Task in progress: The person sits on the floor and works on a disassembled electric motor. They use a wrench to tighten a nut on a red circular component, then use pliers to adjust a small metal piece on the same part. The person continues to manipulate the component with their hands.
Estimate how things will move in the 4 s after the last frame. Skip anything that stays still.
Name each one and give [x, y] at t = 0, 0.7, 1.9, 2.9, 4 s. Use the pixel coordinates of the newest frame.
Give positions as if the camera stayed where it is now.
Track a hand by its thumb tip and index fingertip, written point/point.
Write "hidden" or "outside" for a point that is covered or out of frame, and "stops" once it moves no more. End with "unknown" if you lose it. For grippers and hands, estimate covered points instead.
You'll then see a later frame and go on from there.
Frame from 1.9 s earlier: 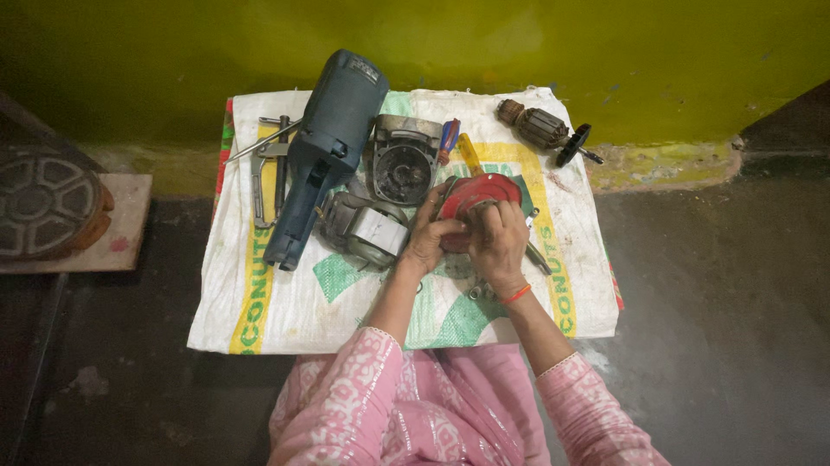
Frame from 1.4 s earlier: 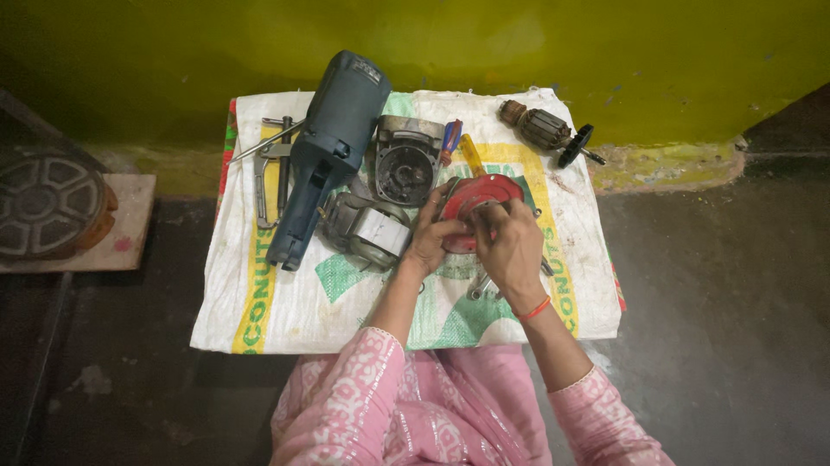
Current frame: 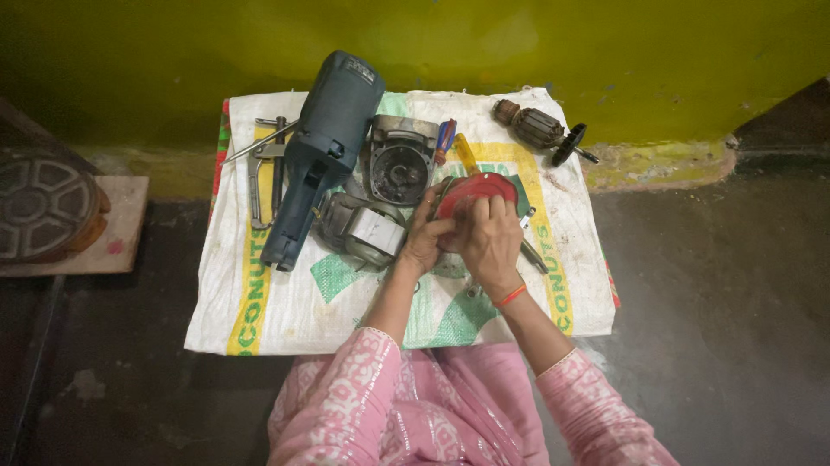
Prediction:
red circular motor housing with metal hub: [475, 210] [474, 212] [472, 206] [465, 196] [465, 200]
green-handled pliers: [529, 249] [529, 249] [542, 221] [471, 221] [483, 230]
left hand: [454, 226]/[453, 180] [459, 227]/[451, 179] [459, 224]/[453, 192] [452, 210]/[460, 210] [446, 210]/[459, 206]
right hand: [467, 218]/[473, 210] [486, 215]/[497, 209] [534, 268]/[559, 221] [480, 264]/[490, 217] [500, 237]/[484, 218]

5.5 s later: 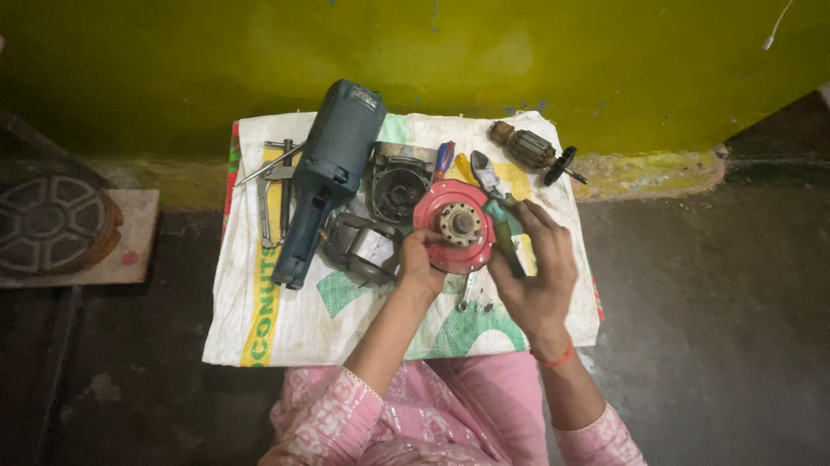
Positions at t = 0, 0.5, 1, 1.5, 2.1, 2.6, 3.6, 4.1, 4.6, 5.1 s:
red circular motor housing with metal hub: [455, 225] [459, 227] [458, 229] [465, 231] [445, 224] [452, 233] [465, 243] stops
green-handled pliers: [497, 211] [469, 240] [505, 209] [478, 242] [522, 232] [497, 241] hidden hidden hidden [479, 286]
left hand: [437, 232]/[455, 218] [439, 236]/[454, 226] [439, 238]/[452, 218] [444, 239]/[457, 227] [447, 248]/[421, 204] [453, 258]/[424, 215] [465, 265]/[439, 221] stops
right hand: [494, 253]/[520, 210] [490, 266]/[492, 222] [497, 258]/[523, 220] [474, 275]/[494, 234] [513, 255]/[527, 231] [489, 262]/[499, 235] [480, 264]/[486, 254] [482, 261]/[487, 255] [484, 259]/[488, 261] [490, 256]/[475, 253]

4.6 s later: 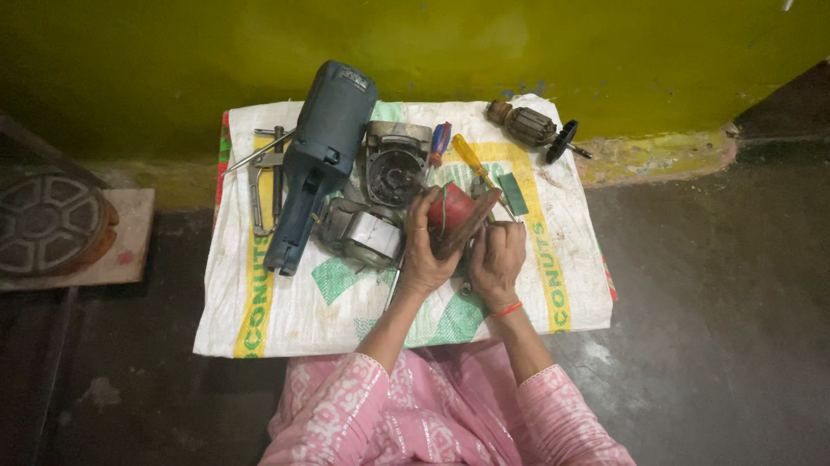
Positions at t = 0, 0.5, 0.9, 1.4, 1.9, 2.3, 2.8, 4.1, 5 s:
red circular motor housing with metal hub: [458, 216] [461, 215] [477, 228] [482, 231] [481, 230] [456, 209] [451, 196] stops
left hand: [465, 239]/[432, 190] [465, 240]/[431, 192] [483, 264]/[445, 210] [482, 259]/[447, 215] [482, 256]/[448, 210] [463, 235]/[429, 183] [461, 226]/[417, 176] [455, 224]/[417, 175] [454, 226]/[417, 176]
right hand: [482, 231]/[486, 233] [488, 230]/[473, 229] [500, 250]/[490, 238] [504, 254]/[508, 247] [500, 249]/[496, 243] [479, 227]/[482, 222] [477, 207]/[475, 201] [468, 209]/[472, 203] [465, 209]/[472, 208]

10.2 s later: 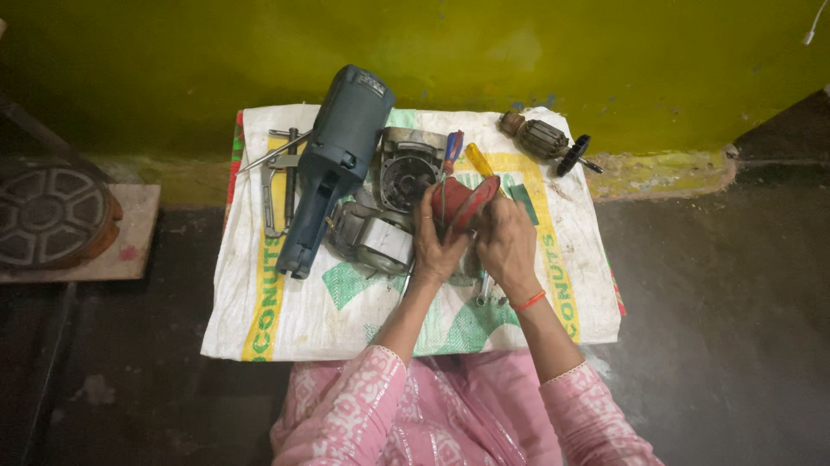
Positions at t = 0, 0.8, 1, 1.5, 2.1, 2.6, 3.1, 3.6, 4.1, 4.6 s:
right hand: [484, 220]/[491, 215] [482, 208]/[485, 220] [485, 211]/[482, 220] [480, 209]/[489, 205] [492, 210]/[498, 197] [487, 207]/[492, 199] [487, 215]/[486, 206] [480, 200]/[486, 211] [480, 205]/[485, 207] [489, 198]/[482, 206]

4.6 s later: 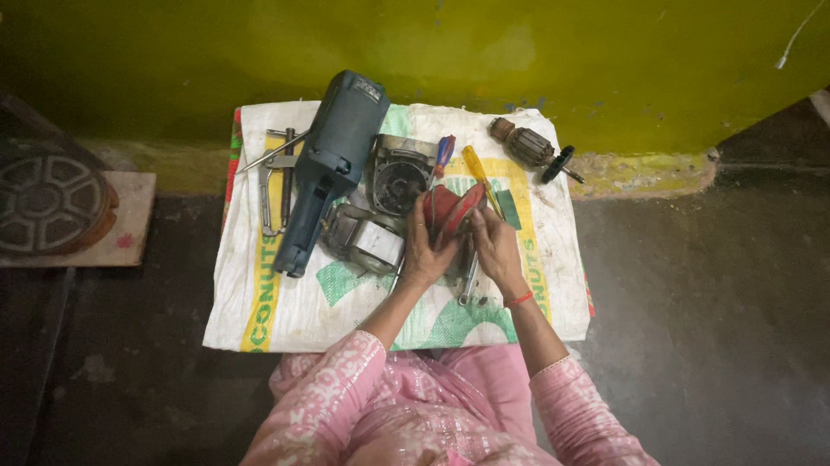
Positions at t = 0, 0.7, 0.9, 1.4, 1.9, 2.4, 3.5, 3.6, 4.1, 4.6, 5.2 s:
right hand: [475, 212]/[469, 217] [470, 220]/[480, 220] [471, 221]/[479, 219] [472, 217]/[478, 220] [474, 213]/[479, 217] [474, 220]/[470, 215] [474, 218]/[480, 218] [481, 217]/[478, 221] [477, 224]/[487, 226] [474, 223]/[483, 222] [479, 230]/[491, 235]

